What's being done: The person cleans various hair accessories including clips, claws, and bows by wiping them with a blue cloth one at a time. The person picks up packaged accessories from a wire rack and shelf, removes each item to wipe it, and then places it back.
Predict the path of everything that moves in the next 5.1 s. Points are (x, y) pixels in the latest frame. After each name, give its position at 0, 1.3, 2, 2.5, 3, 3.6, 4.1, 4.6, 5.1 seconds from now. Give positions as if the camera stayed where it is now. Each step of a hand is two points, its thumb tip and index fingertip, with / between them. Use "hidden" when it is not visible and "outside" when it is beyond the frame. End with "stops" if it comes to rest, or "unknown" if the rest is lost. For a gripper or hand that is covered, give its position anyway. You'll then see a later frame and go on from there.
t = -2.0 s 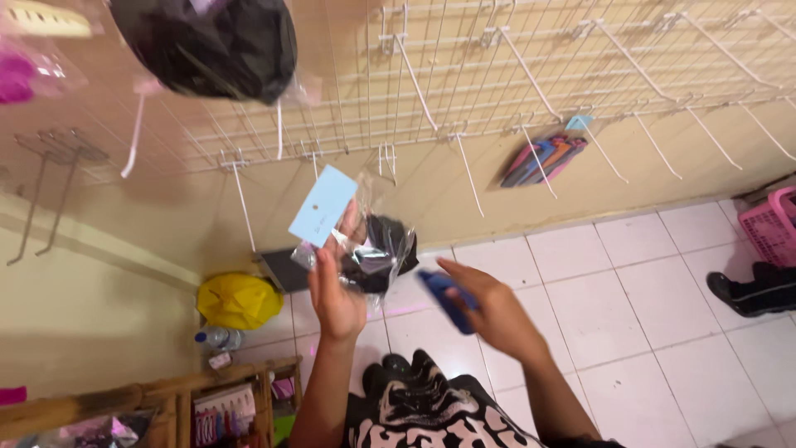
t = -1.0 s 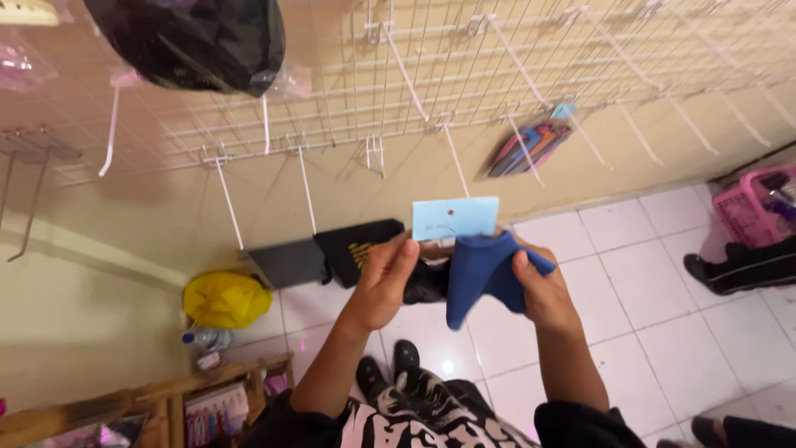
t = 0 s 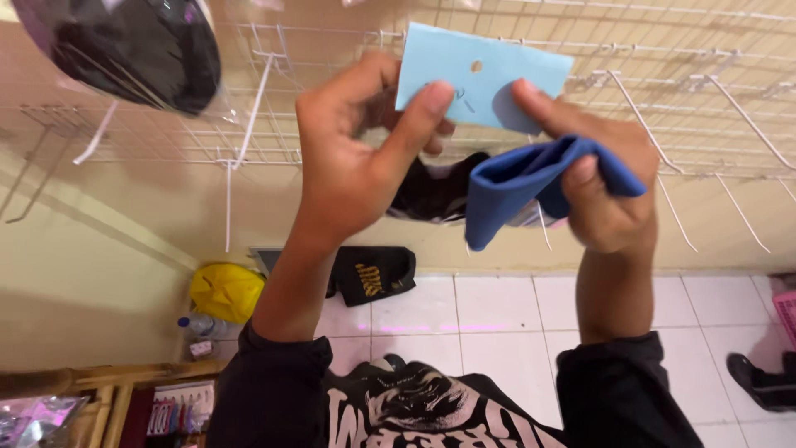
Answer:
blue cloth: (529, 184) (639, 51) (600, 83) (609, 63) (590, 68) (598, 61) (527, 65) (531, 174) (360, 283)
packaged black bow with blue card: (463, 143) (517, 19) (484, 52) (496, 32) (482, 40) (493, 40) (462, 36) outside hidden
left hand: (444, 92)/(442, 96) outside outside outside outside outside outside (386, 77)/(266, 4) (357, 280)/(350, 267)
right hand: (574, 157)/(535, 94) outside outside outside outside outside outside (565, 133)/(522, 113) (371, 265)/(363, 259)

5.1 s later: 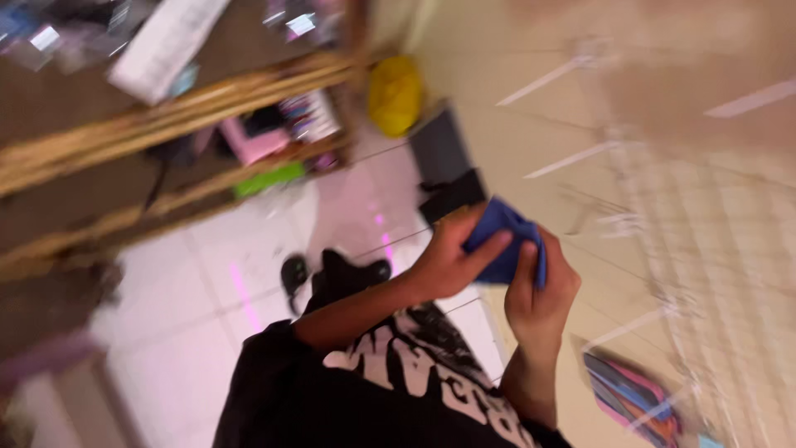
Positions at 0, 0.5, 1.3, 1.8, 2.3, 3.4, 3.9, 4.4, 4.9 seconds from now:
blue cloth: (504, 243) (267, 338) (70, 336) outside (18, 232) (252, 333) (524, 435) (498, 379) (544, 365)
packaged yellow flower clip with pink card: hidden hidden hidden hidden hidden (174, 284) (396, 331) (505, 329) (479, 338)
left hand: (506, 238)/(509, 223) (222, 330)/(234, 325) outside/(16, 334) unknown
right hand: (532, 240)/(526, 229) (267, 324)/(267, 317) (79, 308)/(82, 288) (12, 148)/outside (53, 156)/(14, 175) (269, 331)/(250, 298) outside/(549, 415) (475, 371)/(500, 353) (509, 366)/(550, 346)

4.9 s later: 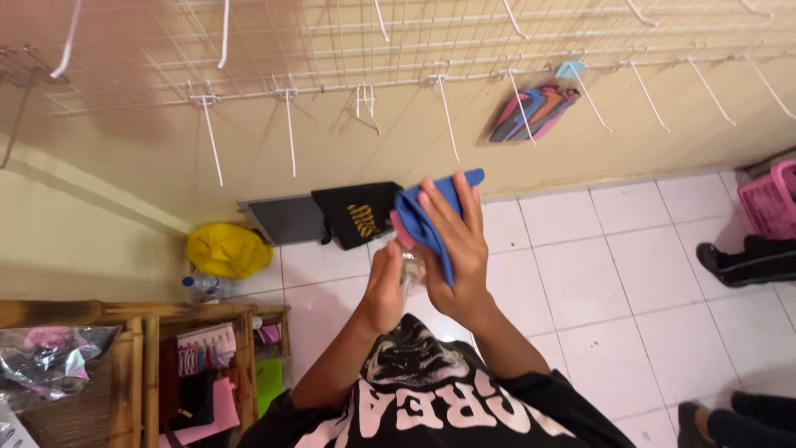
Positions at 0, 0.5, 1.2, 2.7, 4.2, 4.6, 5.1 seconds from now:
blue cloth: (429, 218) (402, 239) (414, 282) (447, 283) (360, 264) (374, 279) (426, 253)
packaged yellow flower clip with pink card: (405, 249) (385, 193) (398, 201) (422, 234) (344, 278) (326, 247) (397, 214)
left hand: (381, 244)/(416, 226) (344, 211)/(387, 190) (343, 201)/(393, 181) (378, 231)/(427, 221) (315, 255)/(363, 253) (275, 255)/(314, 224) (362, 232)/(402, 212)
right hand: (419, 244)/(413, 204) (396, 278)/(372, 240) (411, 289)/(392, 270) (431, 315)/(423, 310) (367, 269)/(359, 235) (383, 291)/(365, 276) (418, 279)/(404, 264)

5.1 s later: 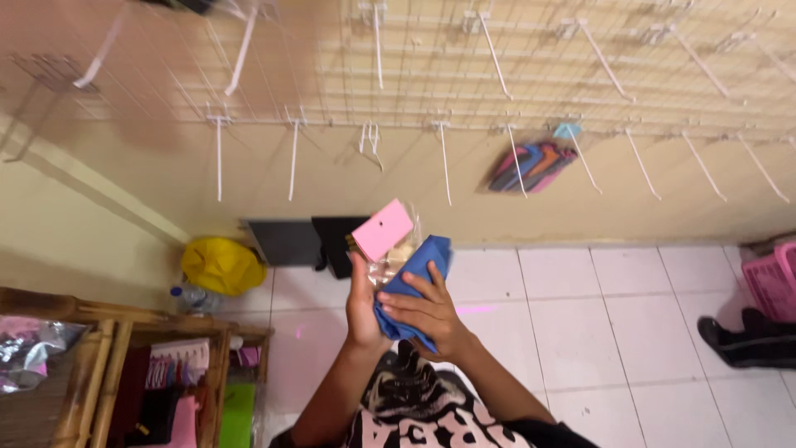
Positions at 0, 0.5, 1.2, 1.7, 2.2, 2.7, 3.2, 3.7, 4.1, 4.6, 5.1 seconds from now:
blue cloth: (414, 286) (452, 285) (475, 318) (423, 319) (404, 324) (429, 272) (396, 292) (494, 262) (432, 295) (438, 304) (476, 292)
packaged yellow flower clip with pink card: (389, 245) (437, 243) (467, 238) (384, 266) (371, 264) (395, 275) (381, 243) (400, 261) (390, 251) (379, 253) (411, 280)
left hand: (354, 260)/(395, 244) (401, 260)/(445, 257) (371, 233)/(382, 192) (361, 272)/(373, 222) (324, 256)/(356, 228) (364, 277)/(384, 248) (337, 246)/(376, 251) (357, 247)/(394, 242) (345, 248)/(386, 228) (323, 247)/(359, 218) (365, 252)/(398, 219)
right hand: (404, 312)/(391, 295) (430, 315)/(421, 292) (486, 300)/(481, 263) (412, 323)/(408, 312) (395, 320)/(392, 307) (421, 275)/(418, 242) (374, 323)/(361, 299) (493, 263)/(488, 240) (425, 322)/(417, 315) (462, 279)/(442, 272) (487, 269)/(456, 245)

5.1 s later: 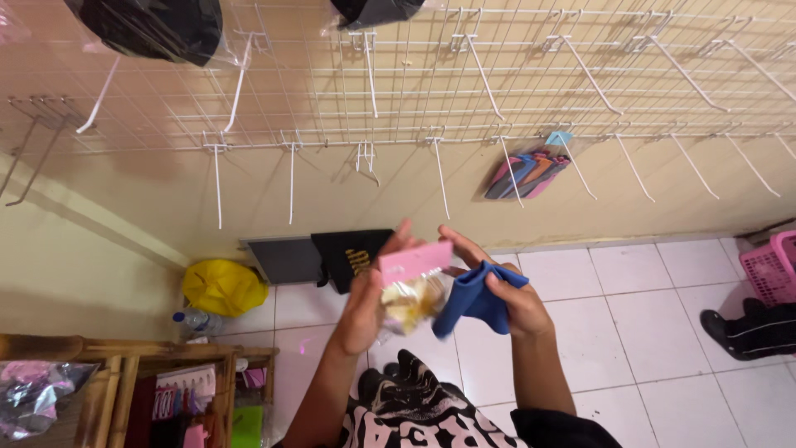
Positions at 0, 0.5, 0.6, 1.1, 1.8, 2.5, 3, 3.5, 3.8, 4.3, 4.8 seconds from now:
blue cloth: (479, 296) (497, 279) (498, 280) (477, 302) (449, 278) (466, 282) (444, 352) (489, 310) (487, 322) (501, 310) (469, 275)
packaged yellow flower clip with pink card: (414, 289) (437, 271) (438, 276) (421, 297) (429, 306) (356, 302) (357, 278) (419, 292) (413, 308) (435, 284) (386, 251)
left hand: (366, 265)/(397, 228) (428, 314)/(411, 290) (425, 313)/(397, 307) (408, 343)/(388, 312) (414, 276)/(445, 272) (302, 294)/(340, 257) (293, 284)/(327, 231) (338, 300)/(380, 243) (398, 280)/(403, 263) (329, 260)/(371, 245) (340, 255)/(379, 226)
right hand: (488, 273)/(456, 250) (528, 248)/(493, 232) (524, 245)/(490, 230) (500, 272)/(470, 261) (442, 290)/(446, 252) (453, 286)/(445, 271) (446, 344)/(420, 334) (496, 285)/(473, 282) (488, 307)/(461, 298) (501, 286)/(479, 262) (485, 256)/(465, 235)

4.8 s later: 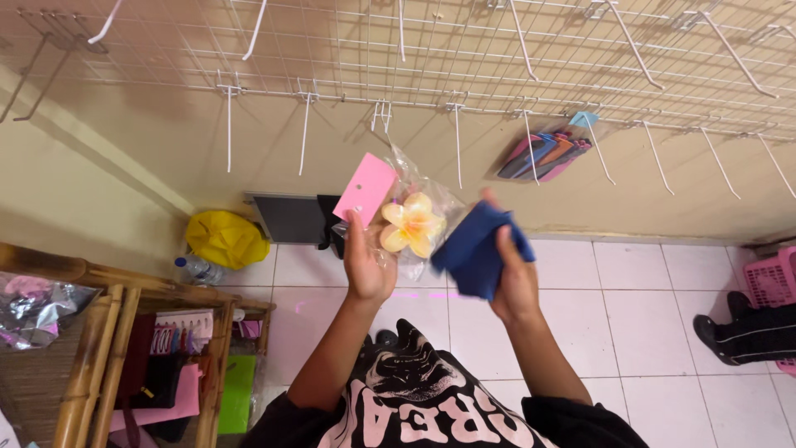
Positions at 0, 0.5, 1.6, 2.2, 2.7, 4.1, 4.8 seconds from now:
blue cloth: (479, 249) (421, 274) (463, 250) (473, 177) (546, 42) (497, 37) (238, 245)
packaged yellow flower clip with pink card: (398, 214) (395, 228) (410, 239) (425, 145) outside outside hidden
left hand: (350, 213)/(393, 188) (356, 232)/(403, 223) (398, 225)/(412, 224) (417, 118)/(423, 123) outside outside (219, 277)/(242, 237)
right hand: (498, 232)/(480, 209) (392, 304)/(383, 279) (478, 233)/(448, 226) (487, 163)/(471, 117) (576, 0)/outside outside (203, 218)/(208, 225)

